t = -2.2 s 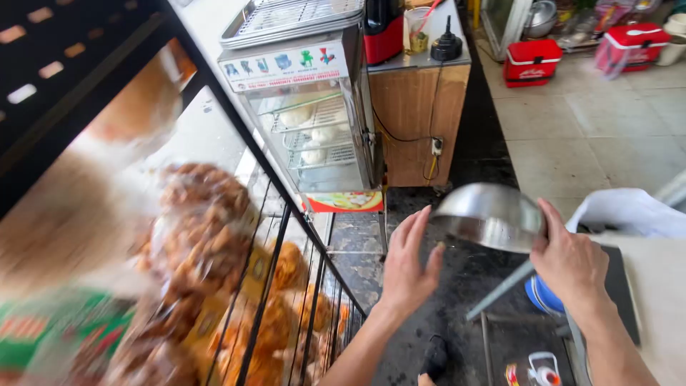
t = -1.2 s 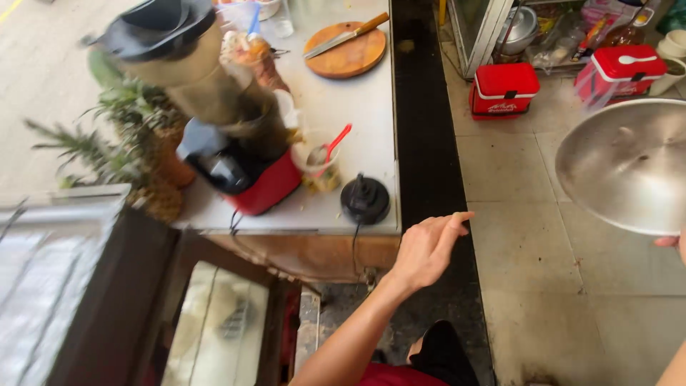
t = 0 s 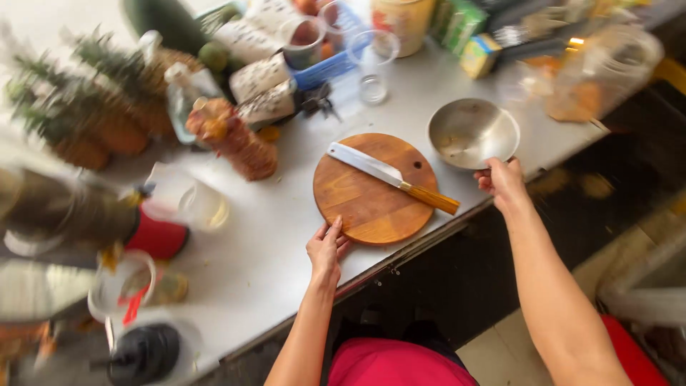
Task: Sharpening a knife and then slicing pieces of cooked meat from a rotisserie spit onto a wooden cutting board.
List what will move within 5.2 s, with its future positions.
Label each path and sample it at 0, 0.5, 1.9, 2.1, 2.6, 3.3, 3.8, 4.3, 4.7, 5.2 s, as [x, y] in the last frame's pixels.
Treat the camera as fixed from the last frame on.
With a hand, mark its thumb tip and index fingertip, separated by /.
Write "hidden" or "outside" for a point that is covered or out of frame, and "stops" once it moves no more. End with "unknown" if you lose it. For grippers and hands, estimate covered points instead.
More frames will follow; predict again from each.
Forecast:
stainless steel bowl: [474, 134] [434, 110] hidden hidden hidden hidden hidden hidden hidden hidden
knife with wooden handle: [391, 177] [338, 186] outside outside outside outside outside outside outside outside
round wooden cutting board: [375, 189] [335, 202] hidden hidden hidden hidden hidden hidden hidden hidden
left hand: [338, 218]/[338, 216] [290, 277]/[289, 265] outside outside outside outside outside outside outside outside
right hand: [489, 159]/[487, 159] [373, 224]/[357, 191] outside outside outside outside outside outside outside outside

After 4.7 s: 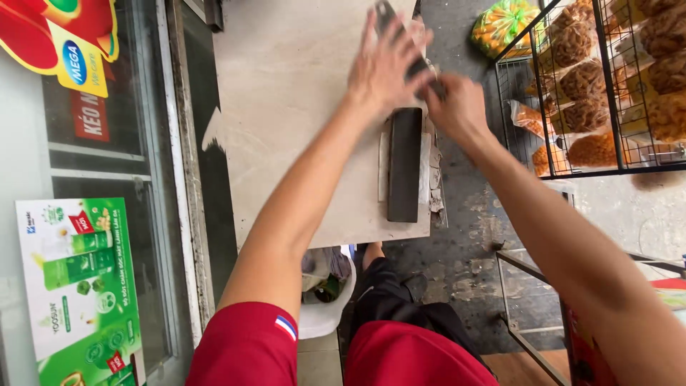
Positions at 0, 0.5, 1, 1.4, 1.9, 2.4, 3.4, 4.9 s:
knife with wooden handle: [418, 71] [462, 250] [419, 164] [436, 242] [432, 260] [430, 150] [600, 352] outside
left hand: [434, 71]/[430, 30] [448, 280]/[442, 224] [436, 161]/[429, 105] [418, 262]/[410, 203] [440, 274]/[437, 217] [418, 176]/[407, 123] [600, 385]/[669, 331] outside
right hand: [426, 91]/[437, 92] [482, 267]/[470, 237] [429, 168]/[433, 166] [456, 250]/[436, 226] [437, 269]/[449, 278] [448, 167]/[428, 140] [536, 327]/[529, 327] outside

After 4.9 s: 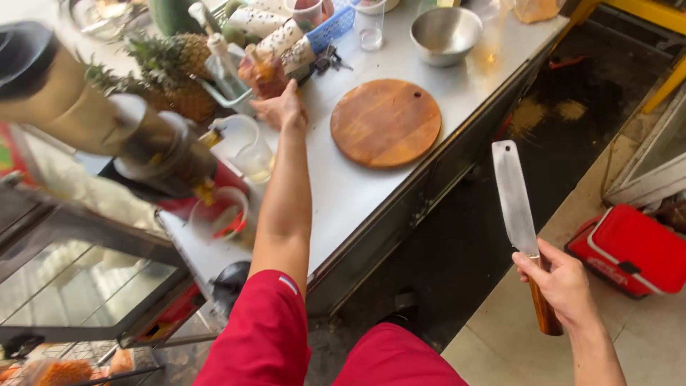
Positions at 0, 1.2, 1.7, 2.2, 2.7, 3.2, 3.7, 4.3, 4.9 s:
knife with wooden handle: [522, 227] [466, 88] [424, 91] [424, 91] [424, 91] [424, 91] [424, 91] [480, 152] [476, 185]
golden-brown ring of meat: [260, 66] [260, 66] [260, 66] [290, 134] [291, 130] [291, 127] [326, 84] [432, 207] [436, 208]
pinkish-red ring of meat: hidden hidden [305, 148] [305, 148] [309, 145] [309, 140] [340, 100] [441, 222] [443, 214]
left hand: [296, 79]/[259, 96] [241, 178]/[245, 178] [284, 171]/[296, 168] [287, 147]/[298, 151] [289, 142]/[295, 146] [284, 138]/[286, 145] [296, 101]/[311, 98] [422, 215]/[397, 202] [453, 226]/[427, 195]
right hand: [517, 256]/[517, 243] [441, 127]/[434, 117] [277, 108]/[270, 100] [283, 124]/[276, 125] [288, 125]/[285, 123] [295, 119]/[287, 117] unknown

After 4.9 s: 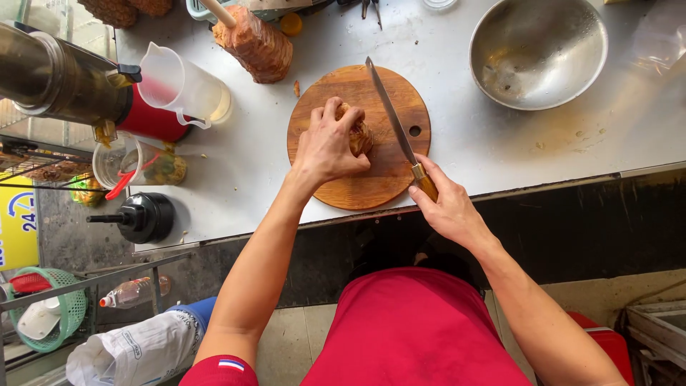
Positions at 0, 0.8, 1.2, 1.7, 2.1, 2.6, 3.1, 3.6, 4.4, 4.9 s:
knife with wooden handle: [401, 134] [418, 147] [406, 139] [379, 133] [389, 150] [373, 115] [390, 147] [390, 141] [390, 52] [444, 149]
golden-brown ring of meat: [352, 134] [312, 139] [349, 72] stops
pinkish-red ring of meat: [362, 144] [365, 134] [369, 139] [357, 129] [355, 129] [357, 128] [356, 129] [355, 129] [368, 134] [368, 134]
small scrap of meat: [297, 89] [297, 89] [297, 89] [297, 89] [297, 89] [297, 89] [297, 89] [297, 89] [297, 89] [307, 61]
left hand: [359, 162]/[358, 115] [330, 160]/[326, 115] [367, 168]/[375, 107] [372, 123]/[357, 106] [373, 123]/[361, 107] [371, 123]/[362, 108] [369, 121]/[362, 108] [371, 121]/[363, 112] [304, 161]/[300, 158] [321, 58]/[328, 60]
right hand: [413, 187]/[418, 151] [422, 198]/[431, 166] [412, 191]/[422, 160] [395, 176]/[401, 155] [404, 188]/[410, 167] [394, 160]/[396, 146] [400, 173]/[402, 160] [410, 175]/[411, 162] [405, 102]/[421, 101] [437, 185]/[436, 189]

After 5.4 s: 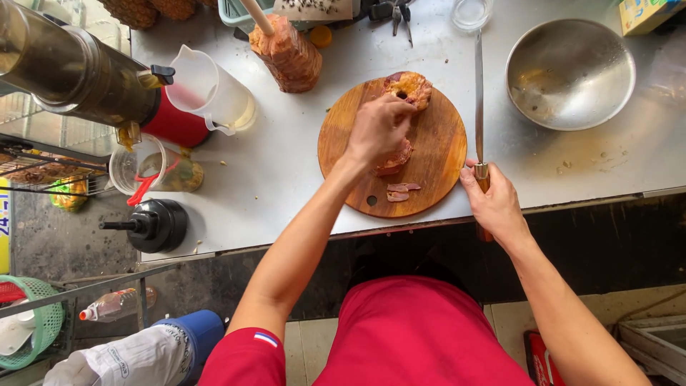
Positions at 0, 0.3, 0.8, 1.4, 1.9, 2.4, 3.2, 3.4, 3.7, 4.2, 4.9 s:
knife with wooden handle: [479, 134] [456, 161] [440, 240] [399, 168] [396, 189] [386, 165] [398, 190] [378, 158] [389, 174] [381, 162] [393, 179]
pinkish-red ring of meat: [393, 155] [382, 149] [333, 146] [369, 169] [365, 165] stops
small scrap of meat: [412, 108] [428, 135] stops
left hand: [404, 116]/[409, 107] [376, 143]/[358, 136] [330, 148]/[323, 140] [383, 171]/[376, 155] [380, 173]/[379, 155] [380, 171]/[379, 157] [381, 177]/[378, 152] [379, 176]/[377, 154] [378, 177]/[376, 155] [378, 173]/[376, 156] [379, 181]/[375, 153]
right hand: [462, 172]/[469, 171] [466, 205]/[465, 201] [474, 261]/[468, 257] [412, 217]/[417, 184] [413, 227]/[414, 206] [405, 208]/[405, 191] [416, 230]/[417, 208] [402, 205]/[402, 187] [407, 213]/[407, 192] [405, 208]/[404, 192] [411, 219]/[414, 197]

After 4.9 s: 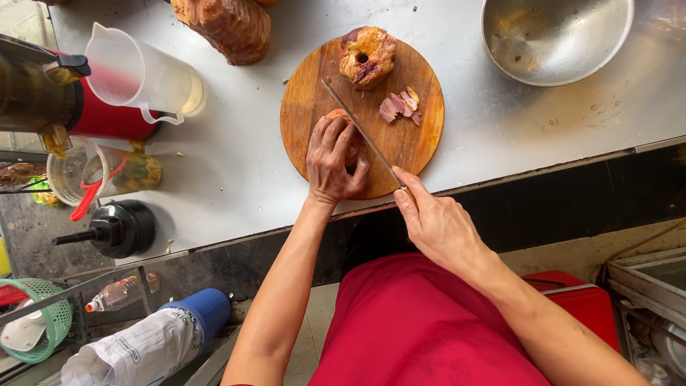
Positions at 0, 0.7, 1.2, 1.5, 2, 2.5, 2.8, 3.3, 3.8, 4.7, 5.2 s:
knife with wooden handle: [375, 150] [383, 165] [363, 140] [380, 161] [380, 149] [378, 155] [355, 126] [373, 149] [377, 155] [367, 142] [351, 126]
pinkish-red ring of meat: [342, 134] [342, 135] [340, 134] [339, 134] [337, 130] [339, 131] [336, 131] [338, 131] [335, 130] [328, 127] [329, 129]
left hand: [361, 152]/[353, 122] [361, 153]/[355, 122] [358, 151]/[354, 124] [359, 151]/[354, 127] [356, 148]/[351, 125] [358, 149]/[352, 119] [358, 151]/[353, 121] [358, 152]/[353, 127] [357, 147]/[353, 127] [349, 142]/[339, 113] [352, 146]/[343, 114]
right hand: [399, 193]/[401, 168] [403, 200]/[401, 173] [390, 179]/[388, 160] [401, 195]/[398, 173] [411, 189]/[408, 170] [403, 198]/[404, 174] [386, 177]/[386, 154] [398, 188]/[395, 165] [401, 190]/[397, 169] [394, 184]/[394, 159] [382, 170]/[381, 148]

